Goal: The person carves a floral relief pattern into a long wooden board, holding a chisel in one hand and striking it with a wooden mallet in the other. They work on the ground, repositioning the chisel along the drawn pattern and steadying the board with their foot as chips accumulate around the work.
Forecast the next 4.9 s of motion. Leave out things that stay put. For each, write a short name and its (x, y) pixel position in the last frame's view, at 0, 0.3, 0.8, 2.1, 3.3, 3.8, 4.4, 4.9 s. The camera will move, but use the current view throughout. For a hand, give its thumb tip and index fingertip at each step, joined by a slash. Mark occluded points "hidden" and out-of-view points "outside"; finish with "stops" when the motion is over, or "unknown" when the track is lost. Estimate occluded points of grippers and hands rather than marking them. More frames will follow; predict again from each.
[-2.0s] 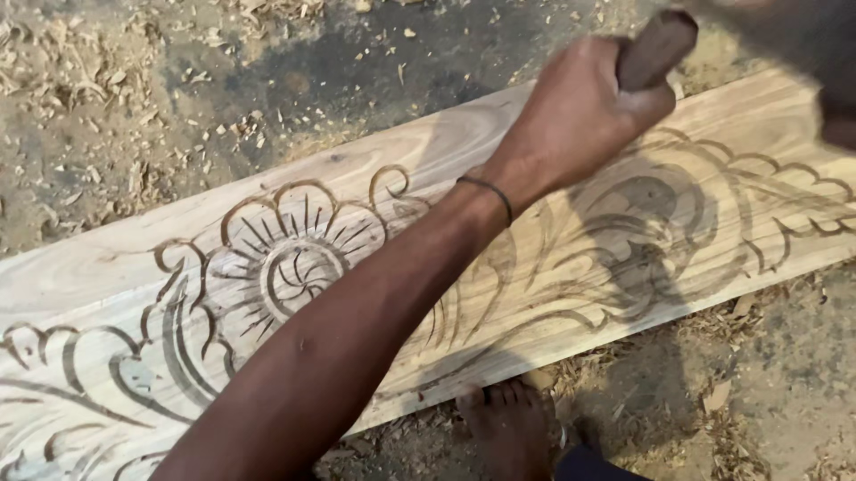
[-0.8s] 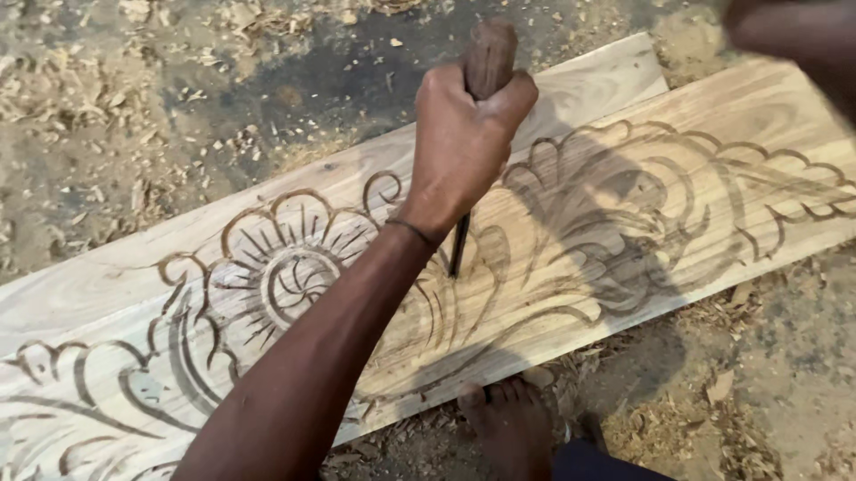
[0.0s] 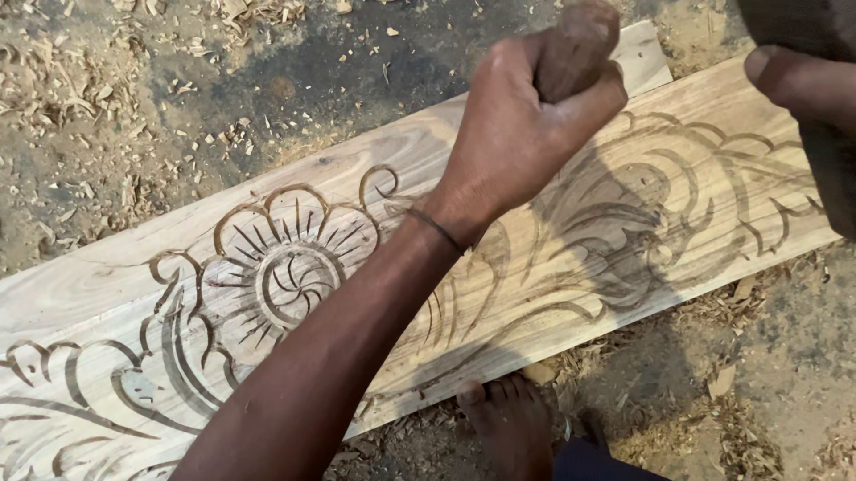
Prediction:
wooden-handled carving chisel: (542, 114) (562, 124) (580, 133) (493, 126) (487, 93) (483, 79) (502, 46) (468, 73)
dark wooden block mallet: (816, 87) (831, 166) (770, 37) (744, 5) (739, 66) outside outside outside
left hand: (606, 91)/(564, 119) (632, 119)/(611, 117) (642, 123)/(618, 119) (540, 76)/(506, 111) (547, 31)/(498, 65) (544, 32)/(510, 59) outside/(529, 10) (508, 13)/(496, 44)

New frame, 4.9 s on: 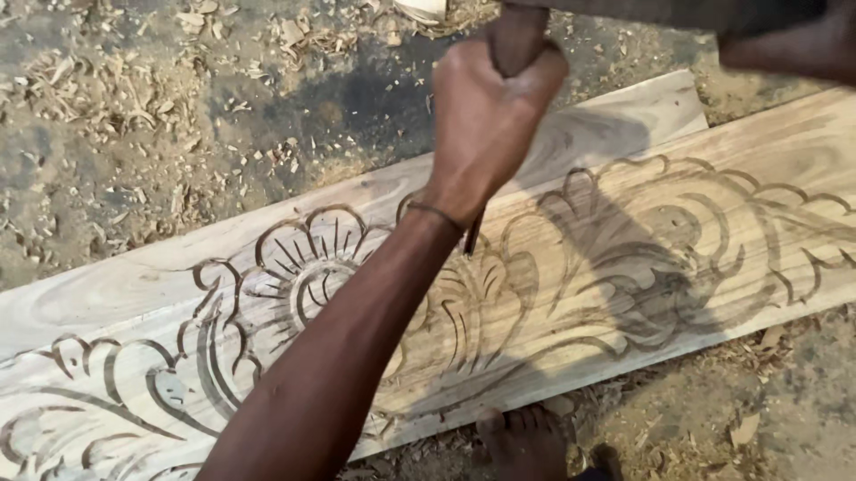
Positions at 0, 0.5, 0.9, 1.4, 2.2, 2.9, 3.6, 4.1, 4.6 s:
wooden-handled carving chisel: (502, 114) (455, 135) (435, 137) (487, 119) (522, 117) (524, 117) (476, 158) (407, 110) (416, 99)
dark wooden block mallet: (722, 13) (615, 13) (694, 39) (819, 79) (743, 24) (697, 22) (656, 19) (752, 20) (775, 4)
left hand: (544, 62)/(531, 88) (487, 73)/(475, 95) (457, 79)/(451, 109) (535, 60)/(497, 108) (581, 75)/(557, 85) (572, 70)/(544, 106) (513, 89)/(500, 125) (434, 25)/(419, 83) (446, 27)/(432, 76)
right hand: (486, 426)/(494, 409) (485, 422)/(497, 410) (487, 424)/(489, 410) (486, 417)/(501, 411) (486, 419)/(494, 408) (490, 414)/(505, 415) (490, 415)/(502, 404) (495, 416)/(508, 409) (496, 414)/(512, 402)

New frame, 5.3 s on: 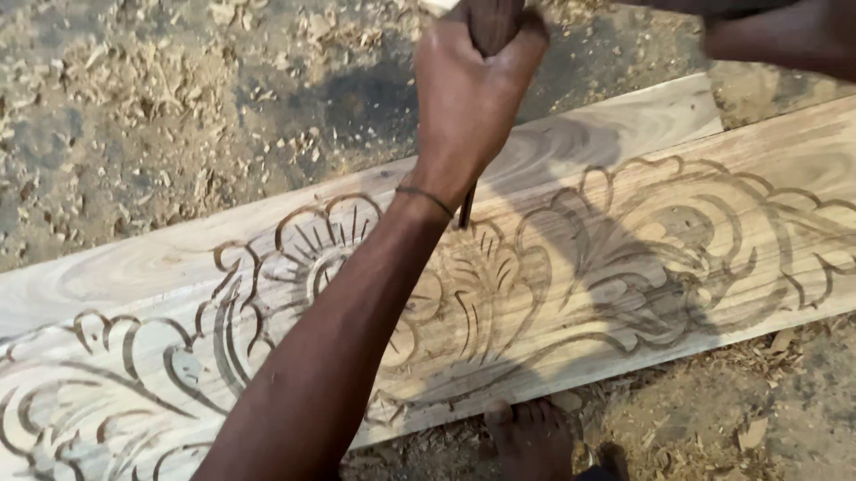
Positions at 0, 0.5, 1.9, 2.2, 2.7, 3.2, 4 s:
wooden-handled carving chisel: (483, 94) (456, 99) (503, 184) (465, 258) (431, 344) (429, 377) hidden
dark wooden block mallet: (722, 7) hidden outside (844, 189) (628, 124) (573, 153) (442, 434)
left hand: (538, 23)/(509, 62) (493, 20)/(472, 67) (542, 132)/(523, 157) (486, 211)/(482, 232) (440, 329)/(413, 312) (441, 367)/(414, 351) (463, 361)/(454, 348)
right hand: (498, 416)/(509, 408) (497, 417)/(506, 406) (763, 258)/(790, 172) (774, 237)/(830, 128) (612, 207)/(624, 59) (577, 235)/(551, 94) (507, 361)/outside

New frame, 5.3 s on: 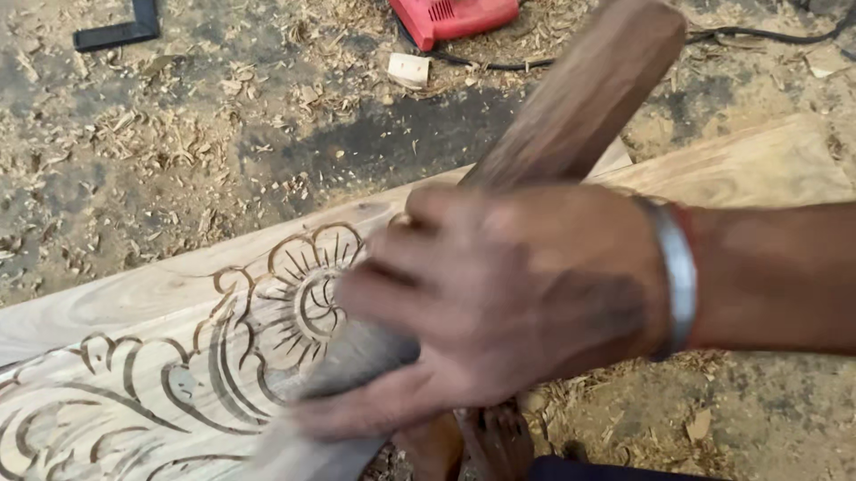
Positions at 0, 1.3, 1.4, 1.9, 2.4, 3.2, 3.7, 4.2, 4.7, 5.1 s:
wooden-handled carving chisel: hidden (511, 203) (519, 209) (550, 220) (549, 221) (562, 244) (563, 250) (552, 261) (540, 273) (549, 271)
dark wooden block mallet: (461, 240) (704, 137) (704, 150) (748, 204) (766, 205) outside outside (757, 260) (735, 262) (823, 268)
left hand: (420, 366)/(417, 351) (552, 206)/(533, 216) (559, 202)/(543, 208) (601, 220)/(572, 230) (601, 197)/(577, 217) (616, 244)/(588, 259) (616, 251)/(595, 261) (605, 259)/(583, 264) (591, 270)/(562, 279) (602, 272)/(572, 284)
right hand: (411, 350)/(328, 418) (468, 415)/(479, 444) (466, 423)/(485, 446) (500, 439)/(493, 416) (512, 441)/(509, 428) (504, 434)/(515, 415) (502, 430)/(500, 410) (497, 417)/(511, 407) (503, 395)/(506, 397) (503, 399)/(510, 406)

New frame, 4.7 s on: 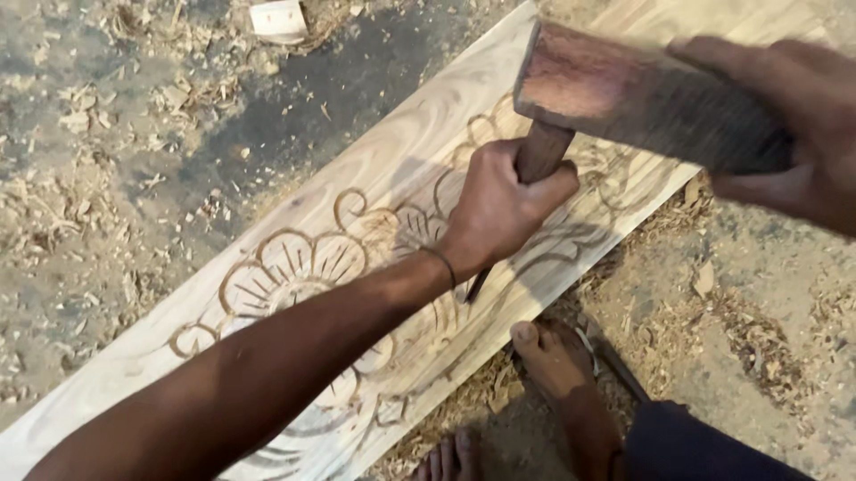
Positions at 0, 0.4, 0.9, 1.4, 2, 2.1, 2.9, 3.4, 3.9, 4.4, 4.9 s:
wooden-handled carving chisel: (515, 203) (523, 196) (511, 179) (514, 153) (534, 181) (541, 166) (503, 180) (474, 189) (412, 111) (402, 106) (372, 94)
dark wooden block mallet: (695, 110) (779, 83) (798, 87) (795, 114) (740, 106) (820, 64) (693, 84) (639, 89) (702, 262) (646, 373) (793, 369)
left hand: (567, 179)/(540, 201) (578, 177)/(551, 200) (566, 149)/(550, 163) (571, 130)/(538, 158) (595, 177)/(574, 174) (603, 163)/(576, 169) (556, 143)/(526, 168) (517, 145)/(504, 171) (438, 42)/(423, 95) (435, 36)/(419, 87) (399, 9)/(387, 66)
right hand: (517, 326)/(520, 324) (518, 327)/(526, 328) (517, 326)/(527, 321) (516, 330)/(531, 323) (519, 330)/(525, 326) (518, 330)/(525, 327) (518, 328)/(523, 328) (522, 320)/(526, 326) (521, 344)/(517, 325) (523, 327)/(537, 321) (528, 315)/(529, 314)

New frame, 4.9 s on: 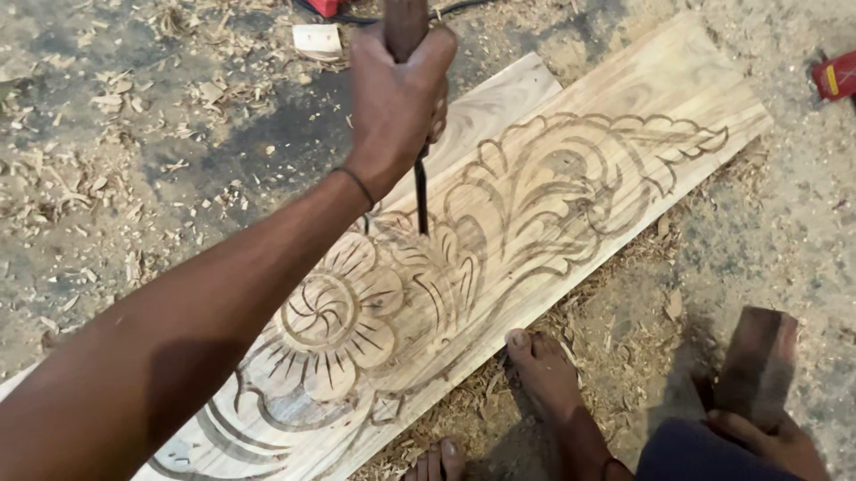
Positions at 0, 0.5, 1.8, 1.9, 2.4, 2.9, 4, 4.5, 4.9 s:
wooden-handled carving chisel: (413, 100) (333, 90) (366, 156) (361, 195) (332, 266) (378, 223) (407, 183) (430, 160) (426, 146)
dark wooden block mallet: (752, 394) (767, 279) (564, 123) (567, 120) (571, 114) (571, 114) (570, 114) (556, 52) (413, 34)
left hand: (447, 34)/(429, 79) outside/(331, 49) (337, 97)/(354, 135) (322, 142)/(347, 180) (246, 240)/(287, 266) (310, 187)/(341, 218) (364, 143)/(391, 181) (422, 105)/(429, 136) (415, 81)/(430, 118)
right hand: (513, 336)/(512, 339) (727, 291)/(754, 276) (554, 133)/(549, 114) (557, 131)/(551, 116) (563, 118)/(550, 112) (566, 114)/(548, 112) (563, 113)/(549, 113) (561, 106)/(558, 29) (535, 254)/(521, 217)

